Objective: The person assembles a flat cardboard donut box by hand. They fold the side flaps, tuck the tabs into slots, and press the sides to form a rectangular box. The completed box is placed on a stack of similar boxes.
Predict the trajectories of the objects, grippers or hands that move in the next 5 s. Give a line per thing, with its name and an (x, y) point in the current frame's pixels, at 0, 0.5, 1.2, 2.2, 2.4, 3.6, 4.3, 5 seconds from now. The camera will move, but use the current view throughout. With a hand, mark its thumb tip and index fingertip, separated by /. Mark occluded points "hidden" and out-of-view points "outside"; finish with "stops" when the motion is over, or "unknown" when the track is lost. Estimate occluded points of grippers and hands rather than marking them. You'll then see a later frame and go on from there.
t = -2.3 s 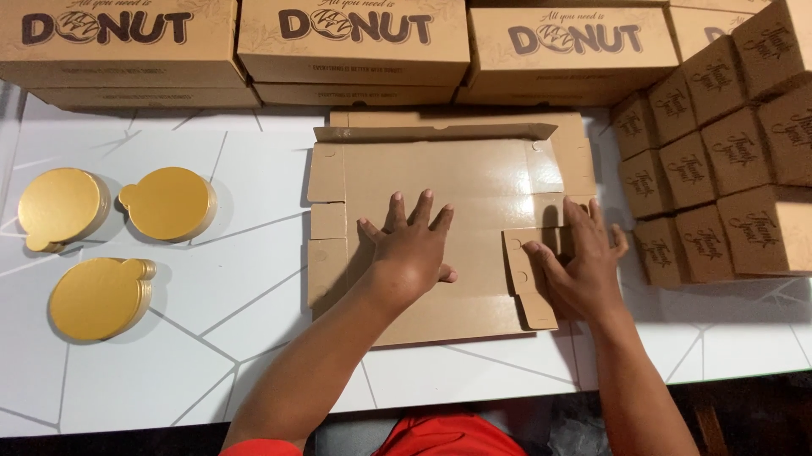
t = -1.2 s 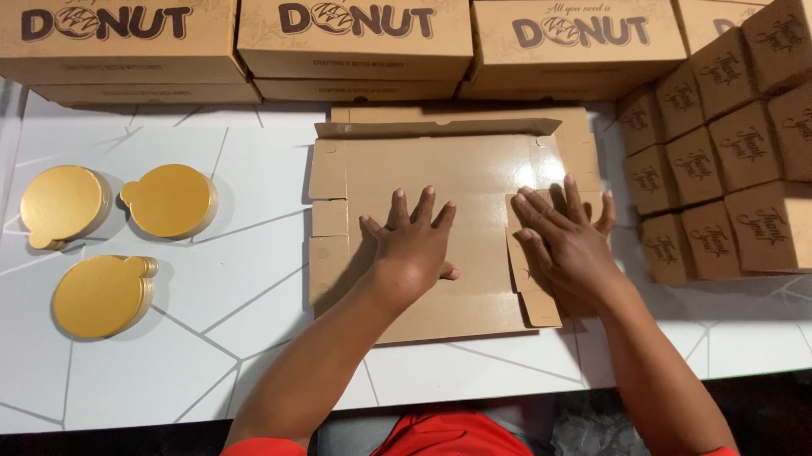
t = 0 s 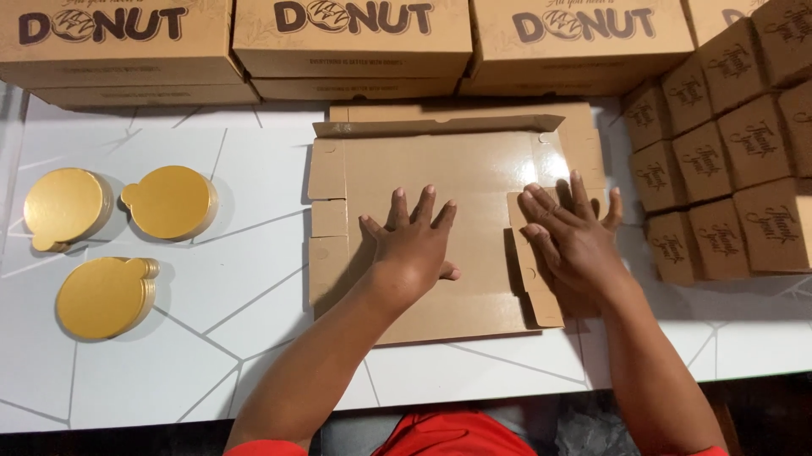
right hand: (529, 228)/(520, 197) (525, 246)/(503, 222) (526, 235)/(514, 204) (522, 243)/(507, 219) (519, 237)/(506, 207) (517, 241)/(504, 216) (521, 228)/(512, 202) (524, 230)/(514, 200)

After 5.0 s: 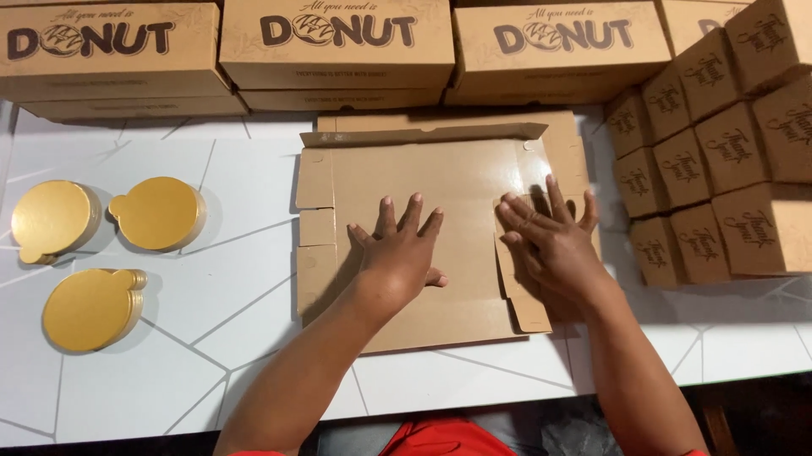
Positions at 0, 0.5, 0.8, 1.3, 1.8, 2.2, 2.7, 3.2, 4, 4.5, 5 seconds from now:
flat cardboard donut box blank: (424, 238) (423, 238) (422, 237) (413, 253) (417, 250) (424, 251) stops
left hand: (440, 276)/(435, 212) (441, 277)/(435, 212) (440, 276)/(434, 212) (435, 295)/(432, 229) (494, 195)/(500, 158) (503, 182)/(500, 151) (487, 169)/(500, 149) (492, 180)/(507, 154) (500, 191)/(499, 163) stops
right hand: (510, 237)/(500, 208) (507, 259)/(489, 241) (495, 249)/(479, 226) (518, 221)/(559, 173) (512, 220)/(556, 178) (517, 228)/(562, 186) (525, 218)/(515, 192) (527, 201)/(515, 180) (524, 219)/(515, 190) (522, 218)/(511, 188) (522, 212)/(512, 180)

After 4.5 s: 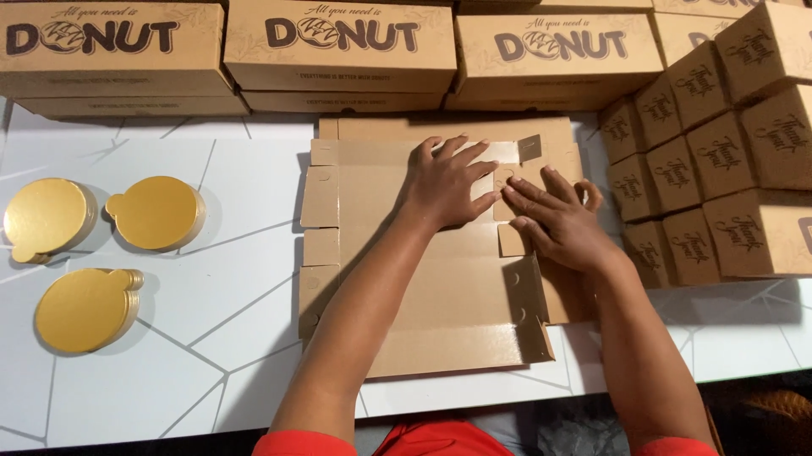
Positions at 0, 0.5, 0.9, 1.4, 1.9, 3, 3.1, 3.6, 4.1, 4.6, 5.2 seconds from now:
left hand: (496, 194)/(494, 168) (495, 193)/(491, 168) (494, 193)/(491, 167) (496, 195)/(490, 168) (494, 194)/(491, 169) (494, 194)/(490, 168) (494, 194)/(491, 168) (484, 184)/(477, 178) (465, 177)/(469, 172) (359, 189)/(358, 173) (358, 191)/(311, 128)
right hand: (517, 221)/(506, 191) (517, 215)/(507, 184) (525, 226)/(512, 196) (517, 232)/(511, 193) (516, 217)/(506, 186) (517, 209)/(533, 176) (509, 205)/(534, 163) (511, 196)/(500, 167) (504, 203)/(495, 168) (504, 182)/(495, 153) (449, 181)/(445, 141)

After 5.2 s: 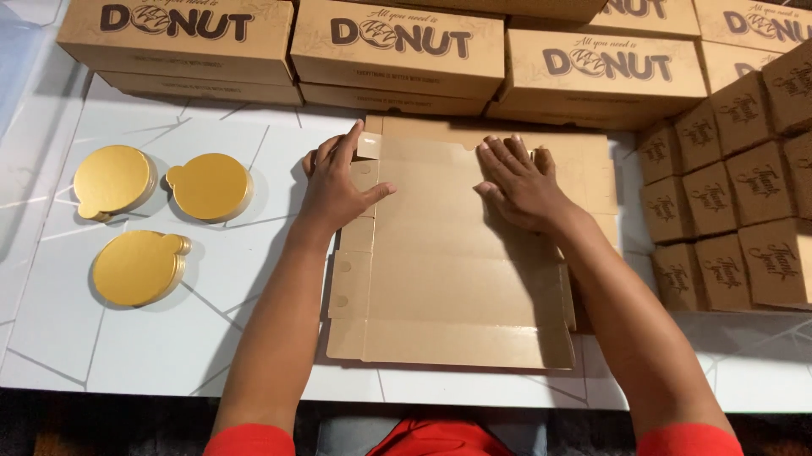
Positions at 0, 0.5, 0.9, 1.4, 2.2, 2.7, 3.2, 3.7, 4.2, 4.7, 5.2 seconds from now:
left hand: (395, 187)/(358, 123) (376, 183)/(390, 161) (393, 189)/(407, 170) (394, 178)/(402, 164) (391, 175)/(403, 163) (393, 163)/(400, 147) (396, 171)/(399, 154) (405, 177)/(409, 161) (401, 168)/(405, 152) (331, 185)/(348, 158) (404, 188)/(395, 158)
right hand: (482, 186)/(482, 149) (476, 195)/(466, 165) stops

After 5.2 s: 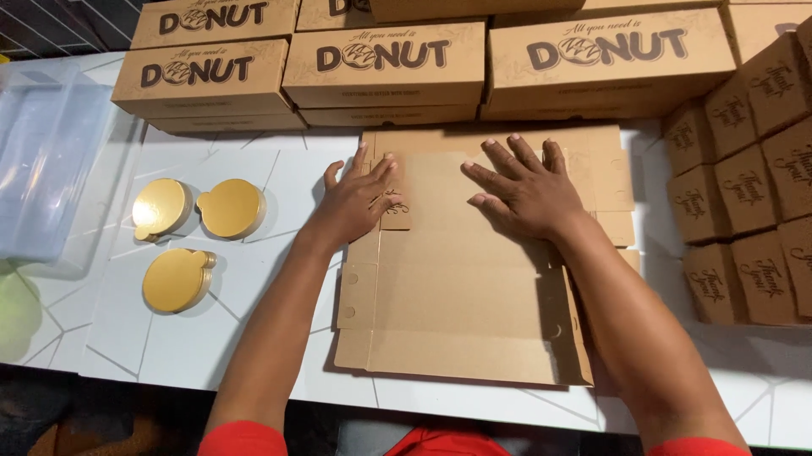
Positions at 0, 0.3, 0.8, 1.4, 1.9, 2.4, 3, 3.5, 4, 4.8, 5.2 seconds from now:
left hand: (402, 198)/(396, 169) (402, 219)/(397, 171) (403, 217)/(400, 178) (404, 198)/(402, 179) (397, 188)/(402, 174) (381, 244)/(383, 188) (403, 251)/(412, 184) (393, 269)/(406, 190) (397, 247)/(400, 193) (391, 218)/(402, 185) (384, 229)/(399, 193)

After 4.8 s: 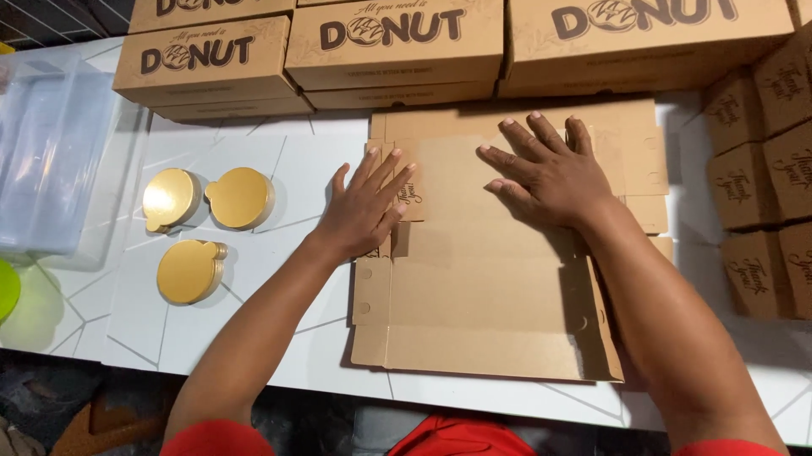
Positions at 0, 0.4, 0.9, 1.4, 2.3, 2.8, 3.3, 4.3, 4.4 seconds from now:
flat cardboard donut box blank: (482, 251) (486, 252) (484, 249) (489, 249) (495, 247) (497, 233) stops
left hand: (403, 205)/(414, 170) (396, 217)/(411, 178) (409, 231)/(409, 186) (390, 276)/(386, 204) (415, 268)/(415, 202) (420, 248)/(413, 179) (413, 276)/(411, 183) (422, 298)/(430, 212) (432, 290)/(427, 210)
right hand: (492, 185)/(486, 154) (490, 186)/(485, 155) (493, 186)/(487, 153) (492, 184)/(487, 151) (535, 182)/(521, 134) (424, 372)/(397, 340) (436, 368)/(412, 332) (442, 353)/(412, 335) (435, 356)/(415, 337)

